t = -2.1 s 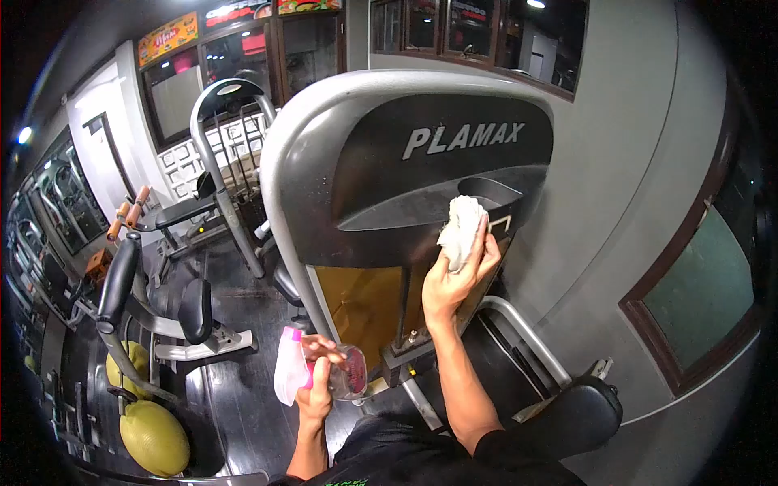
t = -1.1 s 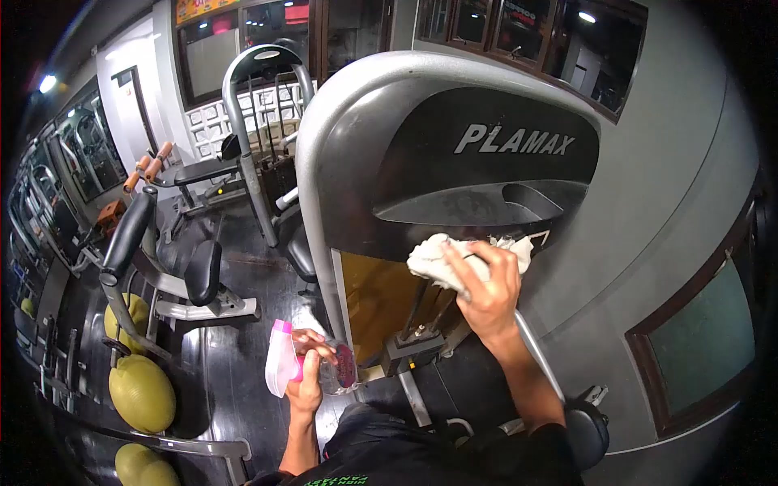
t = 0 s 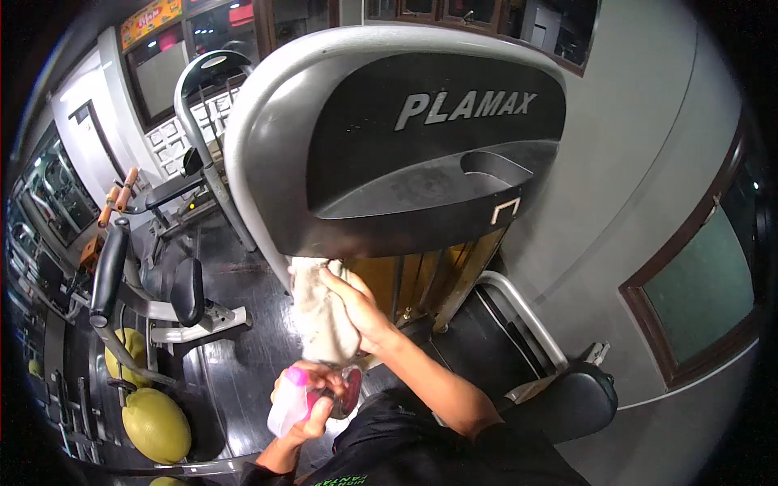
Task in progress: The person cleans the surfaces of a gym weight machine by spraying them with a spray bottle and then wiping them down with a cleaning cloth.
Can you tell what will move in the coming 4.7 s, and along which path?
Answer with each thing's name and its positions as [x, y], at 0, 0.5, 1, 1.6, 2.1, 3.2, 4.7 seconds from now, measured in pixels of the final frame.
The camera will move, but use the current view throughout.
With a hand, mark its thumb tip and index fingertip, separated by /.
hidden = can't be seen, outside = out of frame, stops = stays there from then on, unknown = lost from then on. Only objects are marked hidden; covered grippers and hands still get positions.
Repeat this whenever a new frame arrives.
white cleaning cloth: [322, 310] [467, 290] [519, 193] [511, 221] [442, 109] [436, 174] [424, 163]
clear spray bottle with pink nozzle: [316, 396] [341, 381] [330, 383] [332, 376] [327, 361] [303, 367] [321, 361]
left hand: [327, 402]/[314, 381] [352, 388]/[346, 368] [339, 385]/[333, 369] [342, 389]/[337, 362] [339, 369]/[334, 343] [314, 368]/[314, 352] [334, 359]/[333, 340]
right hand: [322, 271]/[307, 267] [492, 253]/[478, 246] [517, 220]/[534, 203] [511, 232]/[535, 189] [461, 120]/[465, 87] [470, 178]/[451, 159] [446, 163]/[453, 147]

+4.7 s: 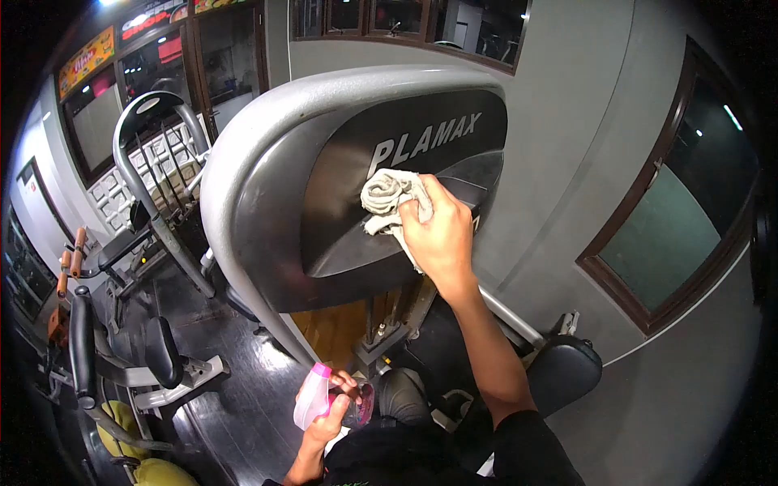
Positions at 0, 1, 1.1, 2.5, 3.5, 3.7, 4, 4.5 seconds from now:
white cleaning cloth: [391, 203] [381, 211] [373, 226] [367, 163] [433, 153] [369, 228] [420, 189] [478, 148]
clear spray bottle with pink nozzle: [334, 401] [355, 387] [361, 392] [358, 400] [364, 407] [366, 407] [360, 406] [356, 403]
left hand: [346, 396]/[339, 379] [364, 385]/[355, 370] [371, 387]/[359, 373] [368, 400]/[357, 381] [374, 405]/[362, 388] [376, 406]/[364, 388] [369, 404]/[358, 387] [366, 399]/[355, 383]
right hand: [412, 200]/[415, 183] [388, 233]/[394, 200] [393, 241]/[390, 213] [378, 167]/[385, 132] [451, 157]/[448, 132] [391, 219]/[363, 207] [455, 182]/[428, 177] [496, 145]/[486, 125]

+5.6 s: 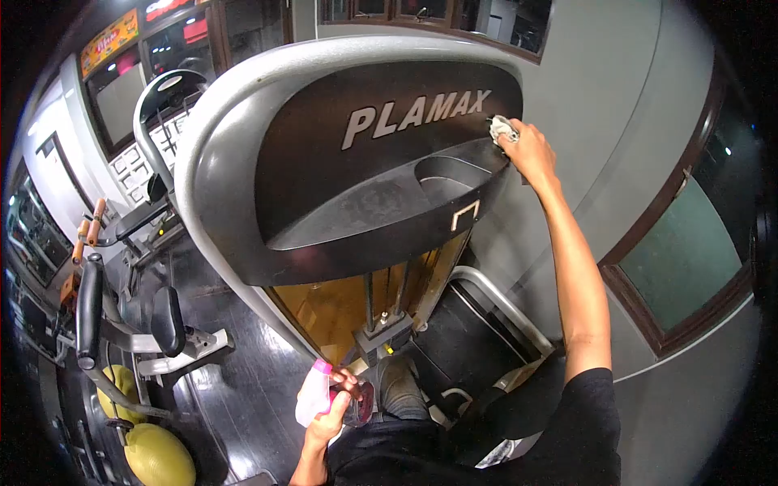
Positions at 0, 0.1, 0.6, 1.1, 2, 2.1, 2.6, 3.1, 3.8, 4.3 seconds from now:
white cleaning cloth: [502, 130] [499, 130] [491, 135] [429, 174] [457, 107] [425, 60] [208, 109] [217, 99] [473, 38] [439, 35]
clear spray bottle with pink nozzle: [334, 396] [332, 394] [335, 389] [338, 388] [312, 398] [307, 400] [305, 400] [304, 378] [277, 353] [288, 330]
left hand: [348, 393]/[340, 378] [345, 391]/[337, 377] [348, 385]/[340, 368] [351, 384]/[343, 368] [326, 393]/[317, 379] [321, 395]/[311, 382] [315, 393]/[307, 381] [320, 376]/[309, 355] [302, 362]/[289, 328] [317, 337]/[306, 303]
right hand: [500, 140]/[510, 123] [500, 138]/[509, 122] [495, 143]/[496, 128] [439, 183]/[441, 162] [454, 104]/[464, 80] [424, 54]/[437, 31] [235, 115]/[186, 102] [208, 61]/[215, 53] [454, 29]/[470, 27] [418, 23]/[428, 13]

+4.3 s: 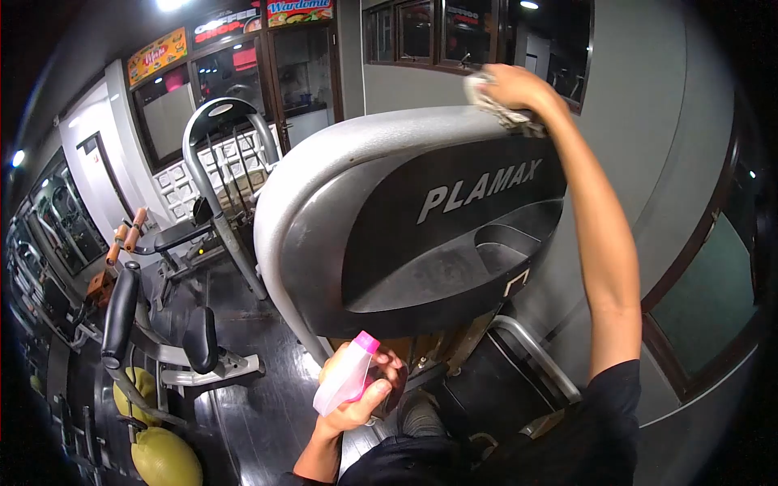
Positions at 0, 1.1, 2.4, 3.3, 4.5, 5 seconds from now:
white cleaning cloth: [496, 102] [412, 149] [551, 189] [509, 212] [497, 201] [458, 242]
clear spray bottle with pink nozzle: [361, 379] [378, 353] [380, 356] [385, 356] [380, 353] [379, 353]
left hand: [388, 387]/[378, 357] [389, 343]/[381, 324] [391, 341]/[390, 323] [394, 342]/[392, 322] stops
right hand: [478, 90]/[485, 78] [416, 140]/[408, 117] [559, 179]/[568, 166] [517, 216]/[509, 208] [503, 178]/[504, 161] [467, 249]/[456, 239]

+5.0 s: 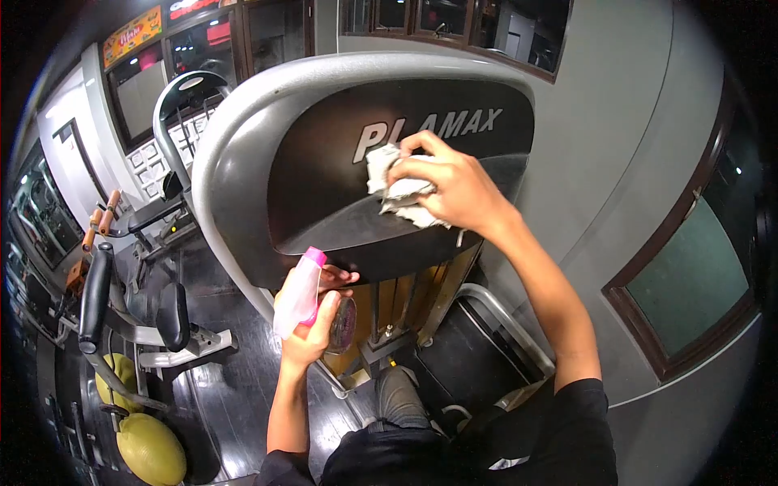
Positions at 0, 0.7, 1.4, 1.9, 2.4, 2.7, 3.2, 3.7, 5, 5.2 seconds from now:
white cleaning cloth: [401, 185] [491, 159] [490, 157] [490, 158] [489, 159] [490, 158] [492, 158] [504, 154] [507, 90] [535, 136]
clear spray bottle with pink nozzle: [316, 306] [385, 246] [429, 205] [430, 204] [420, 209] [409, 221] [414, 225] [415, 230] [420, 230] [423, 228]
left hand: [337, 294]/[334, 274] [417, 212]/[410, 197] [467, 168]/[459, 158] [463, 158]/[457, 150] [438, 155]/[436, 148] [429, 170]/[431, 161] [452, 179]/[449, 175] [456, 184]/[454, 182] [460, 192]/[457, 188] [464, 194]/[461, 191]
right hand: [412, 194]/[397, 181] [508, 136]/[513, 136] [507, 136]/[512, 136] [507, 136]/[511, 136] [506, 137]/[512, 136] [507, 137]/[512, 136] [487, 145]/[512, 137] [513, 142]/[526, 137] [506, 107]/[516, 85] [533, 139]/[547, 129]

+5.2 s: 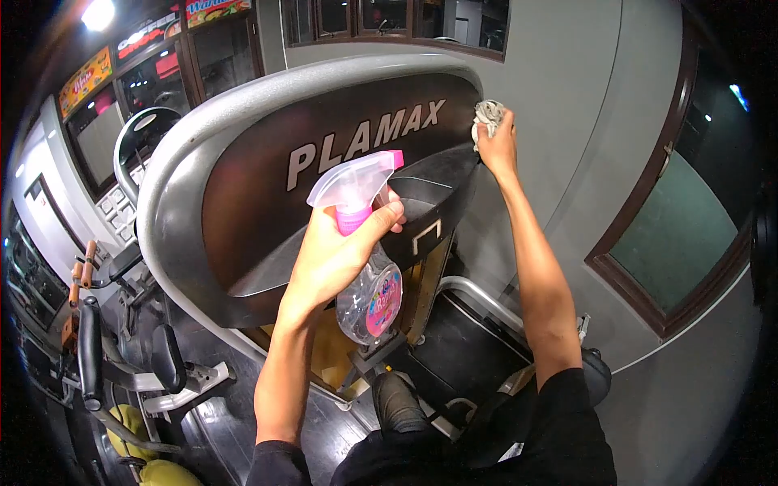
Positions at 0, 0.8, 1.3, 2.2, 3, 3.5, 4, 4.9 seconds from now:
white cleaning cloth: [486, 120] [439, 155] [443, 170] [460, 157] [466, 57] [456, 61] [448, 68] [405, 191]
right hand: [485, 124]/[499, 111] [460, 157]/[443, 148] [454, 176]/[437, 162] [467, 155]/[464, 142] [467, 47]/[468, 39] [459, 51]/[459, 38] [446, 57]/[445, 38] [402, 208]/[386, 205]

